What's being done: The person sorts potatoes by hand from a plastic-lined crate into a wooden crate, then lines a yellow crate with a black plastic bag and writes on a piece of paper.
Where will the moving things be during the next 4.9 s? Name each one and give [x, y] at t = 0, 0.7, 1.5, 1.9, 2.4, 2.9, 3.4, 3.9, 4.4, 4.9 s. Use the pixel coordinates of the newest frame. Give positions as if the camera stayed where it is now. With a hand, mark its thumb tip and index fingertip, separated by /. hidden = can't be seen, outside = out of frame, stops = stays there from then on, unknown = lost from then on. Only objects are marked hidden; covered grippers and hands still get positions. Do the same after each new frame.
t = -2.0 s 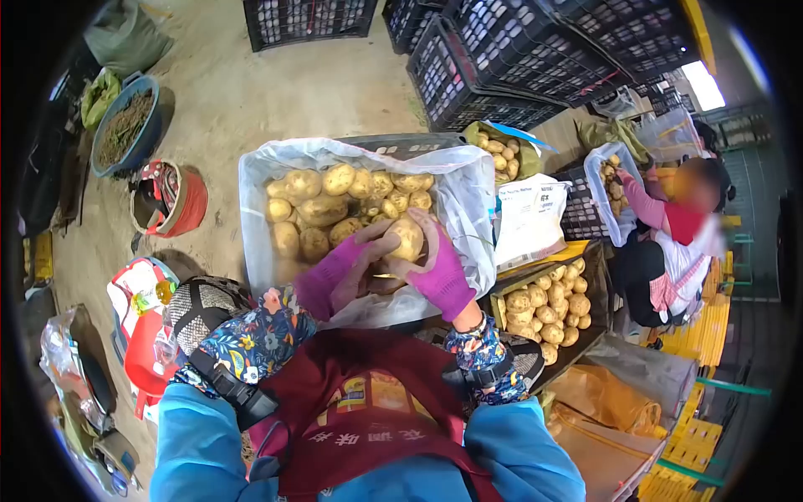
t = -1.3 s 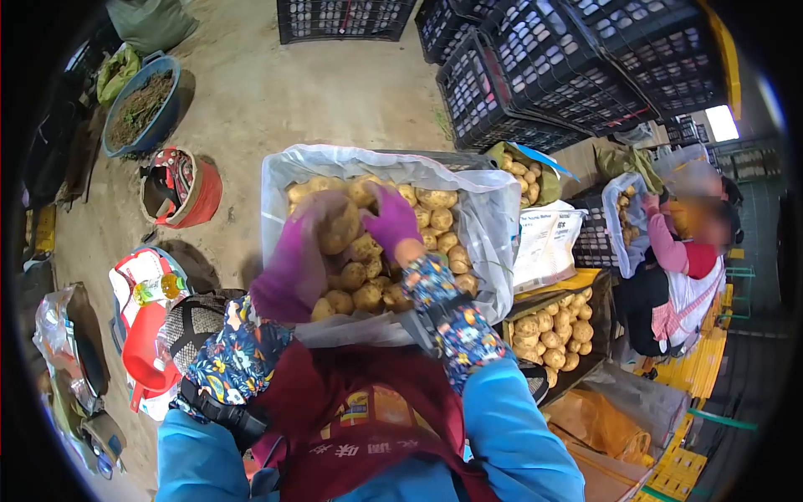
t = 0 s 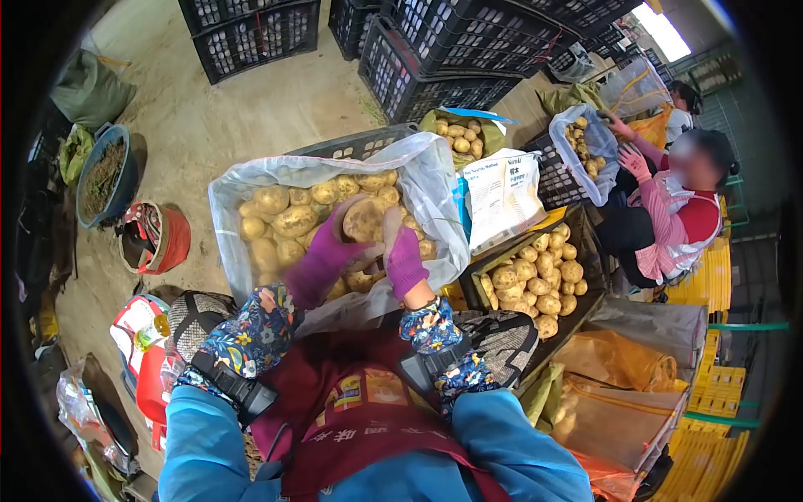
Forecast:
large oval potato: [363, 220] [359, 216] [540, 267] hidden hidden hidden hidden hidden hidden hidden
large smooth yellow potato: hidden hidden hidden [368, 192] [327, 192] [364, 224] [363, 217] [368, 209] [365, 219] [379, 223]
left hand: [377, 248]/[367, 199] [366, 245]/[355, 192] [288, 191]/[291, 166] [235, 173]/[248, 163] [274, 184]/[273, 182] [337, 203]/[347, 209] [336, 202]/[363, 207] [354, 215]/[361, 180] [346, 207]/[348, 185] [355, 209]/[361, 199]
right hand: [377, 229]/[382, 226] [382, 220]/[383, 220] [527, 266]/[544, 258] [357, 204]/[358, 190] [324, 211]/[330, 174] [356, 249]/[378, 199] [394, 208]/[389, 201] [390, 210]/[384, 200] [369, 230]/[370, 214] [407, 226]/[372, 216]

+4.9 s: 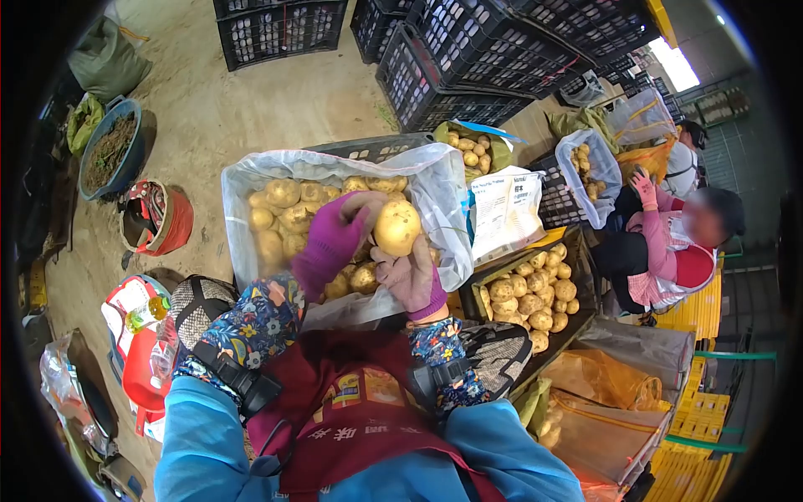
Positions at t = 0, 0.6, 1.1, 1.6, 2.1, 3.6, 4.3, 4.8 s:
round yellow potato: hidden hidden hidden [363, 224] [302, 192] [350, 229] [339, 224] [330, 221]
left hand: [376, 211]/[382, 202] [293, 174]/[304, 166] [269, 155]/[283, 150] [365, 213]/[367, 205] [286, 174]/[309, 163] [353, 225]/[356, 205] [346, 194]/[371, 230] [333, 199]/[347, 203]
right hand: [423, 233]/[389, 220] [532, 259]/[514, 240] [344, 212]/[343, 193] [385, 228]/[379, 209] [342, 259]/[344, 231] [418, 222]/[415, 209] [422, 210]/[407, 197] [409, 183]/[398, 166]

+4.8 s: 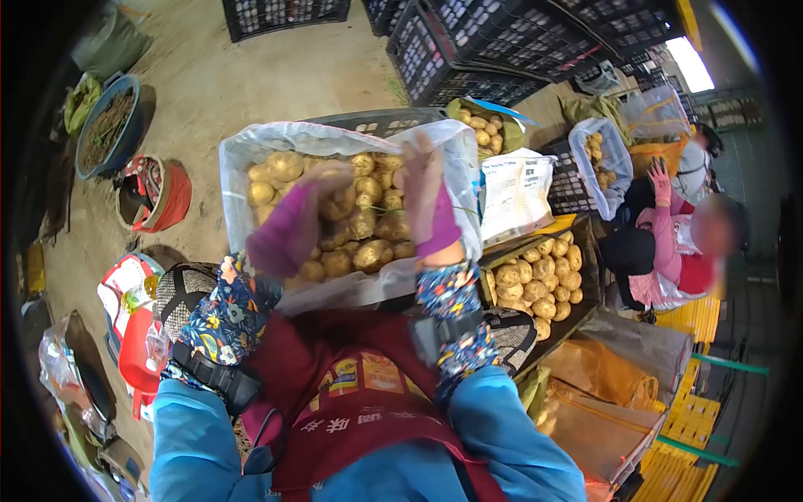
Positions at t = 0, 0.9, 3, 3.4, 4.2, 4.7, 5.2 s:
round yellow potato: [335, 198] [324, 184] hidden hidden hidden hidden hidden
dirt-speckled potato: hidden hidden hidden hidden [375, 195] [443, 210] hidden
left hand: [339, 174]/[353, 178] [316, 152]/[335, 156] [321, 164]/[342, 171] [226, 134]/[264, 133] [377, 222]/[372, 174] [375, 184]/[386, 169] [291, 148]/[311, 146]
right hand: [422, 160]/[410, 141] [392, 186]/[387, 174] [559, 195]/[559, 185] [344, 219]/[357, 205] [379, 199]/[390, 171] [458, 202]/[465, 186] [428, 242]/[427, 221]

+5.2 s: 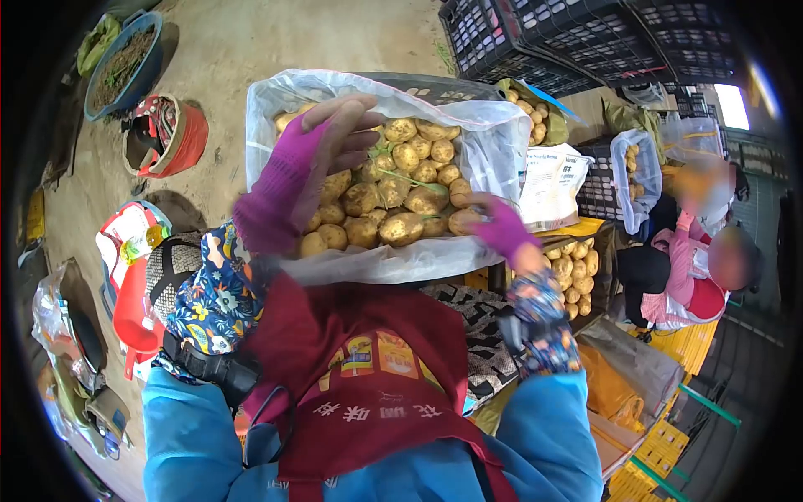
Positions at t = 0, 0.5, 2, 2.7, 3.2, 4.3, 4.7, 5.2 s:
oval speckled potato: [400, 228] [410, 195] hidden hidden hidden hidden hidden hidden
pale yellow potato: hidden hidden hidden hidden hidden hidden [374, 204] [443, 183]
left hand: [351, 104]/[369, 105] [366, 119]/[371, 121] [371, 132]/[381, 128] [301, 77]/[340, 78] [401, 158]/[408, 162] [316, 85]/[343, 90] [334, 95]/[350, 100] [444, 194]/[452, 159]
right hand: [468, 228]/[469, 205] [407, 219]/[409, 180] [562, 315]/[562, 312] [352, 237]/[372, 226] [398, 205]/[420, 151] [363, 223]/[379, 207] [373, 205]/[380, 187] [420, 216]/[464, 152]

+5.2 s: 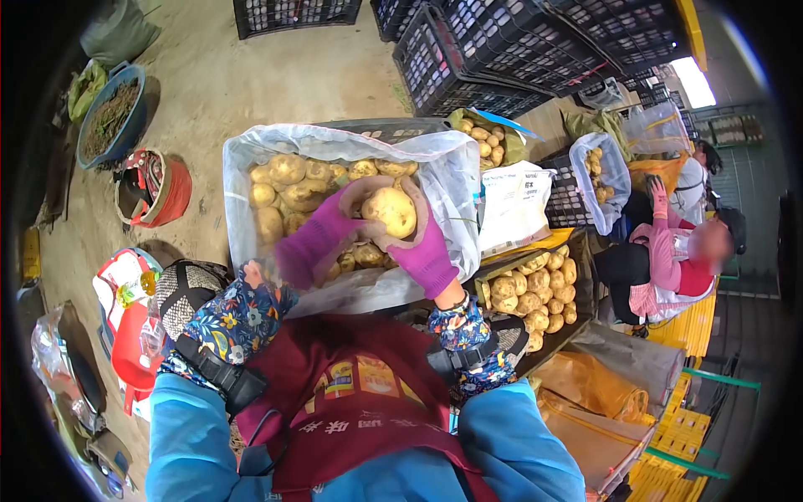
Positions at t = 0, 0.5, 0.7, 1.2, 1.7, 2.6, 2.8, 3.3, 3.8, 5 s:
pale yellow potato: [389, 211] [529, 266] hidden hidden hidden hidden hidden hidden hidden hidden
plump yellow potato: hidden hidden hidden [404, 215] [374, 190] hidden hidden hidden hidden hidden
round pale potato: [426, 247] [426, 247] [426, 247] [426, 247] [426, 247] [426, 247] [424, 251] [433, 223] hidden hidden
left hand: [386, 218]/[393, 189] [336, 171]/[357, 169] [324, 163]/[345, 163] [324, 158]/[337, 156] [369, 193]/[375, 189] [336, 171]/[353, 168] [326, 158]/[343, 157] [366, 192]/[378, 193] [333, 168]/[348, 171] [299, 153]/[320, 156]
right hand: [375, 243]/[407, 182] [520, 263]/[534, 239] [437, 232]/[440, 213] [407, 214]/[408, 203] [422, 189]/[434, 164] [428, 247]/[429, 232] [424, 261]/[426, 246] [460, 212]/[435, 191] [529, 250]/[529, 245] [395, 247]/[401, 214]

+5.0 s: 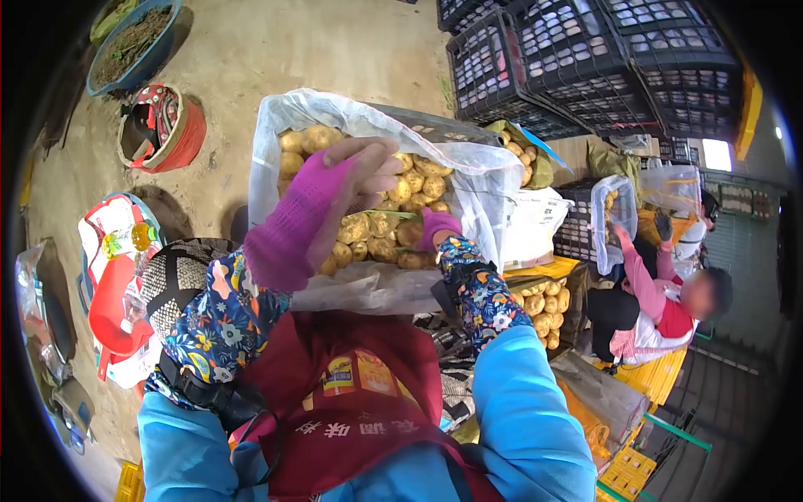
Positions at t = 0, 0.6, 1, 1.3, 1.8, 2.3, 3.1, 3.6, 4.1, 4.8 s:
large muddy potato: [412, 233] [413, 224] [435, 225] [434, 233] [438, 232] [450, 249] hidden hidden hidden hidden
round mud-spotted potato: hidden hidden hidden hidden hidden hidden hidden [446, 254] [412, 232] [404, 199]
long green leaf: [397, 215] [405, 205] [426, 160] hidden hidden hidden hidden hidden hidden hidden
left hand: [375, 148]/[392, 154] [380, 168]/[382, 158] [435, 197]/[422, 182] [412, 207]/[424, 177] [419, 178]/[442, 187] [441, 220]/[448, 194] [432, 185]/[430, 168] [384, 152]/[388, 145] [377, 149]/[381, 146] [413, 190]/[415, 162]
right hand: [413, 250]/[425, 216] [410, 234]/[416, 209] [418, 245]/[455, 198] [477, 208]/[489, 184] [442, 245]/[463, 209] [422, 266]/[458, 217] [540, 312]/[543, 312] [462, 238]/[461, 227] [414, 229]/[411, 233] [425, 255]/[428, 239]

